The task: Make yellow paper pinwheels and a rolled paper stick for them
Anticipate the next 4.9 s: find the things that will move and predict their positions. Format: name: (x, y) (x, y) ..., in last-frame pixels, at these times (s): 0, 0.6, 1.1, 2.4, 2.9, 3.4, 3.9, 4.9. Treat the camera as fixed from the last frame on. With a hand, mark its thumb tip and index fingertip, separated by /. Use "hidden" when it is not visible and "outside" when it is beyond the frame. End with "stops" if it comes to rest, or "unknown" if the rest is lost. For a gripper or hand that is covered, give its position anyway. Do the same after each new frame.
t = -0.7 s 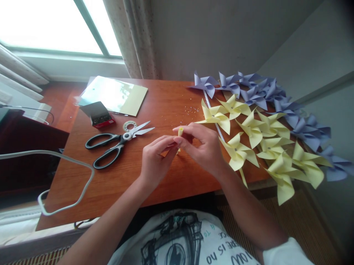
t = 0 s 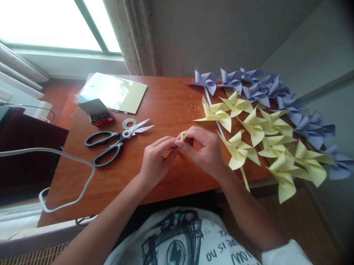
rolled yellow paper stick: (182, 141) (182, 141) (181, 146) (165, 157) (162, 154) (161, 142) (171, 151) (169, 149)
small roll of clear tape: (129, 124) (129, 124) (129, 124) (128, 125) (137, 117) (183, 136) (184, 141) (176, 141)
left hand: (180, 147)/(183, 148) (180, 148)/(183, 149) (185, 154)/(184, 148) (168, 155)/(173, 157) (165, 151)/(170, 153) (164, 137)/(168, 137) (173, 152)/(178, 152) (173, 146)/(176, 146)
right hand: (177, 143)/(178, 144) (177, 145)/(178, 145) (177, 135)/(177, 130) (128, 122)/(132, 121) (139, 115)/(141, 115) (190, 135)/(187, 131) (193, 143)/(191, 139) (189, 155)/(176, 140)

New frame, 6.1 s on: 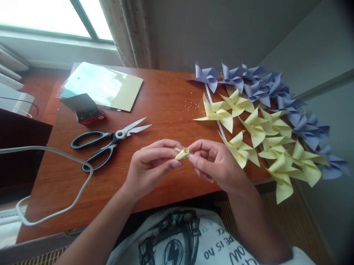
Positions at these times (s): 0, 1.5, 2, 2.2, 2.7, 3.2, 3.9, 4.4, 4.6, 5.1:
rolled yellow paper stick: (179, 156) (176, 150) (179, 153) (178, 152) (176, 148) (176, 152) (167, 155) stops
small roll of clear tape: (183, 153) (178, 143) (177, 145) (180, 144) (181, 142) (186, 142) (184, 162) (183, 163) (184, 159) (185, 158)
left hand: (182, 163)/(184, 164) (179, 154)/(183, 150) (180, 155)/(187, 151) (181, 155)/(186, 151) (180, 153)/(182, 148) (180, 155)/(183, 153) (176, 161)/(181, 158) (177, 161)/(179, 160) stops
right hand: (186, 158)/(187, 156) (191, 146)/(185, 147) (188, 148)/(186, 150) (191, 146)/(188, 148) (187, 145)/(187, 142) (197, 139)/(193, 140) (190, 152)/(187, 156) (189, 155)/(185, 159) stops

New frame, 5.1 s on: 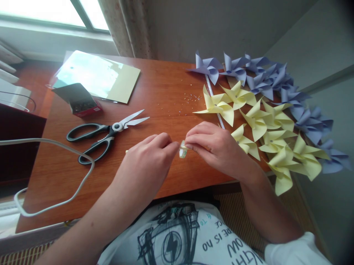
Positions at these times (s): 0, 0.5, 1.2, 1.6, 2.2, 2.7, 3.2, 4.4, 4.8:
rolled yellow paper stick: (165, 150) (167, 149) (168, 149) (169, 150) (167, 143) (163, 140) (159, 145) (162, 138) (157, 143)
small roll of clear tape: (183, 150) (185, 152) (183, 154) (186, 155) (183, 146) (184, 147) (190, 142) (185, 144) (186, 133)
left hand: (173, 152)/(175, 154) (175, 153)/(177, 154) (177, 150)/(180, 150) (181, 148)/(183, 148) (176, 143)/(181, 141) (174, 139)/(177, 137) (178, 143)/(182, 143) (172, 139)/(178, 137) (172, 147)/(181, 143)
right hand: (188, 145)/(185, 151) (189, 146)/(187, 151) (189, 147)/(186, 151) (188, 147)/(185, 149) (193, 142)/(193, 140) (179, 157)/(181, 156) (192, 152)/(182, 149) (187, 158)/(181, 148) (192, 153)/(180, 132)

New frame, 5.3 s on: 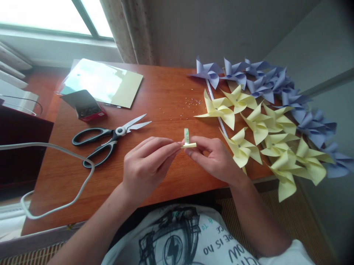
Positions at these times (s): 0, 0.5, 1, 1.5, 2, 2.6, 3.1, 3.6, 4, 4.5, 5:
rolled yellow paper stick: (165, 149) (166, 149) (159, 149) (154, 146) (138, 151) (92, 181) (111, 167) (145, 148) (147, 142) (134, 138) (137, 135)
small roll of clear tape: (186, 137) (184, 147) (178, 146) (167, 144) (155, 145) (125, 174) (139, 166) (164, 147) (166, 143) (159, 138) (164, 140)
black-handled scissors: (119, 131) (119, 131) (119, 131) (119, 131) (119, 131) (118, 133) (122, 136) (164, 136) (166, 140) (182, 147) (206, 142)
left hand: (176, 152)/(183, 148) (173, 150)/(181, 144) (170, 150)/(175, 146) (159, 146)/(161, 141) (146, 153)/(148, 146) (108, 179)/(114, 171) (125, 167)/(132, 156) (157, 146)/(162, 140) (158, 141)/(163, 138) (152, 136)/(158, 132) (158, 134)/(164, 132)
right hand: (186, 152)/(185, 156) (184, 156)/(194, 165) (182, 152)/(180, 152) (173, 150)/(170, 149) (160, 154)/(155, 152) (113, 155)/(106, 146) (130, 165)/(129, 156) (172, 161)/(177, 151) (182, 159)/(181, 147) (194, 161)/(200, 153) (220, 162)/(222, 140)

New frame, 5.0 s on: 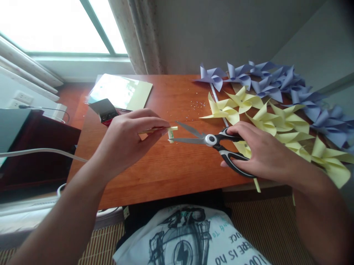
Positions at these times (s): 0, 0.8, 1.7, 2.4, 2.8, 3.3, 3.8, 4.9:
rolled yellow paper stick: (148, 131) (153, 132) (156, 132) (154, 133) (154, 132) (154, 132) (150, 131) (164, 136)
small roll of clear tape: (171, 135) (174, 138) (174, 141) (173, 141) (172, 140) (173, 142) (170, 138) (180, 136)
black-handled scissors: (210, 140) (202, 138) (193, 137) (191, 135) (189, 134) (190, 134) (193, 130) (191, 117)
left hand: (166, 130)/(171, 129) (171, 134)/(176, 134) (174, 134)/(181, 135) (175, 133)/(179, 134) (174, 132)/(178, 133) (173, 133)/(177, 134) (170, 130)/(174, 131) (178, 132)/(177, 130)
right hand: (224, 158)/(225, 137) (218, 150)/(216, 136) (211, 147)/(208, 136) (209, 145)/(207, 135) (207, 143)/(206, 134) (208, 141)/(206, 134) (207, 144)/(208, 130) (177, 143)/(186, 135)

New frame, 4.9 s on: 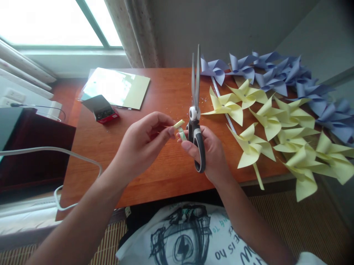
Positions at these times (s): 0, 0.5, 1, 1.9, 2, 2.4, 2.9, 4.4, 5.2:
rolled yellow paper stick: (164, 136) (170, 149) (174, 152) (176, 153) (178, 156) (180, 159) (182, 161) (175, 152) (177, 153)
small roll of clear tape: (182, 135) (189, 139) (191, 139) (193, 133) (193, 135) (194, 135) (194, 135) (186, 131) (189, 132)
black-handled scissors: (194, 114) (196, 118) (193, 118) (210, 113) (208, 115) (207, 117) (208, 116) (193, 163) (192, 164)
left hand: (179, 131)/(178, 129) (184, 134)/(185, 134) (183, 135)/(184, 136) (183, 135)/(183, 134) (183, 138)/(184, 136) (183, 139)/(183, 137) (182, 141)/(183, 137) (176, 137)/(172, 130) (179, 140)/(175, 131)
right hand: (179, 143)/(188, 134) (187, 147)/(195, 135) (190, 146)/(195, 135) (196, 137)/(209, 123) (195, 137)/(205, 124) (196, 138)/(204, 126) (195, 137)/(203, 126) (195, 191)/(193, 181) (200, 189)/(191, 192)

